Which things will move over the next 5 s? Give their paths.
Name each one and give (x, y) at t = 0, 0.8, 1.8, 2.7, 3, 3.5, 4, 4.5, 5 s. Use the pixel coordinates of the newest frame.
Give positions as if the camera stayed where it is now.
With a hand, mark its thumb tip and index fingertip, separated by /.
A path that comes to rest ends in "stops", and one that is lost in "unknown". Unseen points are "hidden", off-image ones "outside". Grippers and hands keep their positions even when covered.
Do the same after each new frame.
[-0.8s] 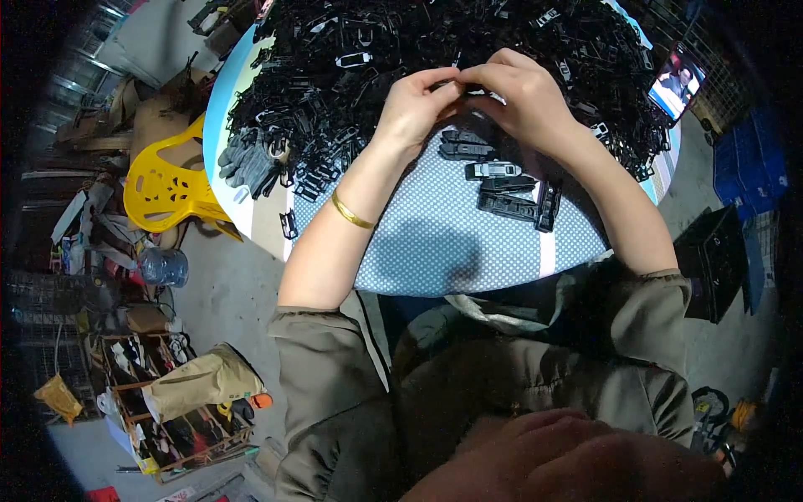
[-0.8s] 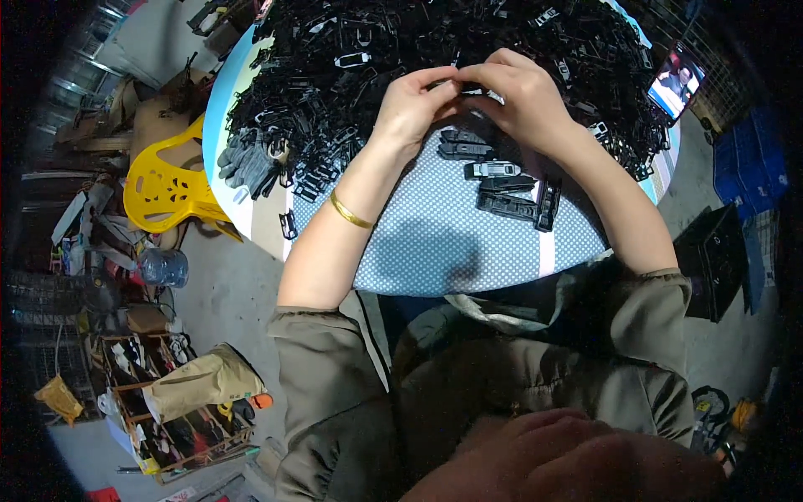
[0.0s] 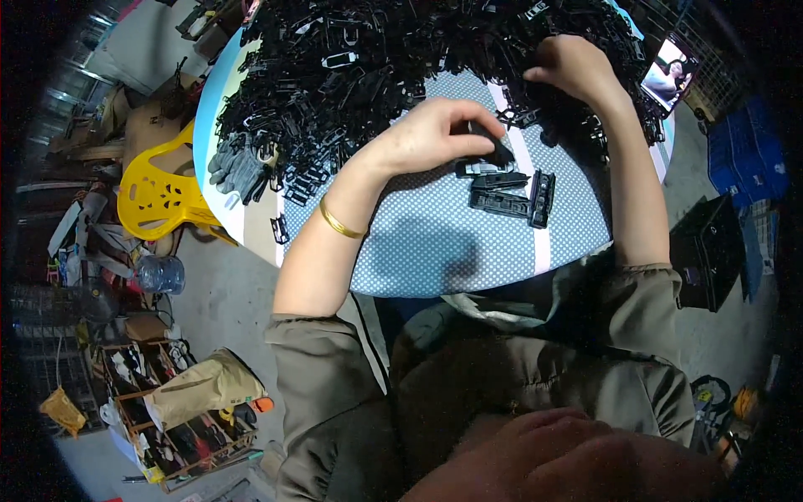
long black plastic buckle assembly: (479, 142) (456, 179) stops
black plastic buckle piece: hidden hidden (460, 63) (442, 64) (444, 65) (452, 62) stops
left hand: (492, 147)/(500, 134) (482, 58)/(506, 41) (431, 51)/(440, 63) (431, 58)/(447, 63) (431, 59)/(442, 67) (439, 78)/(421, 59) (441, 79)/(432, 50) (435, 68)/(440, 57) (445, 73)/(443, 59)
right hand: (534, 68)/(548, 55) (521, 51)/(526, 40) (490, 70)/(471, 48) (472, 59)/(462, 57) (473, 57)/(466, 67) (477, 59)/(477, 57) (474, 55)/(467, 59) (478, 55)/(478, 58) (468, 70)/(475, 74)

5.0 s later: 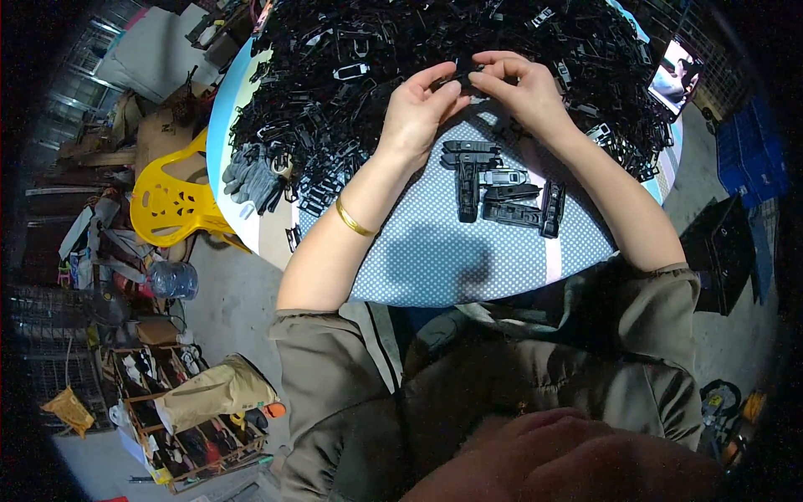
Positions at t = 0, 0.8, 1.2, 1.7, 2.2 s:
black plastic buckle piece: (462, 73) (426, 68) (436, 70) (442, 74) (427, 68)
left hand: (454, 85)/(452, 70) (417, 71)/(417, 59) (425, 73)/(423, 62) (428, 78)/(430, 67) (415, 72)/(415, 61)
right hand: (477, 80)/(484, 84) (529, 87)/(539, 79) (533, 79)/(532, 76) (509, 72)/(496, 43) (483, 94)/(487, 78)

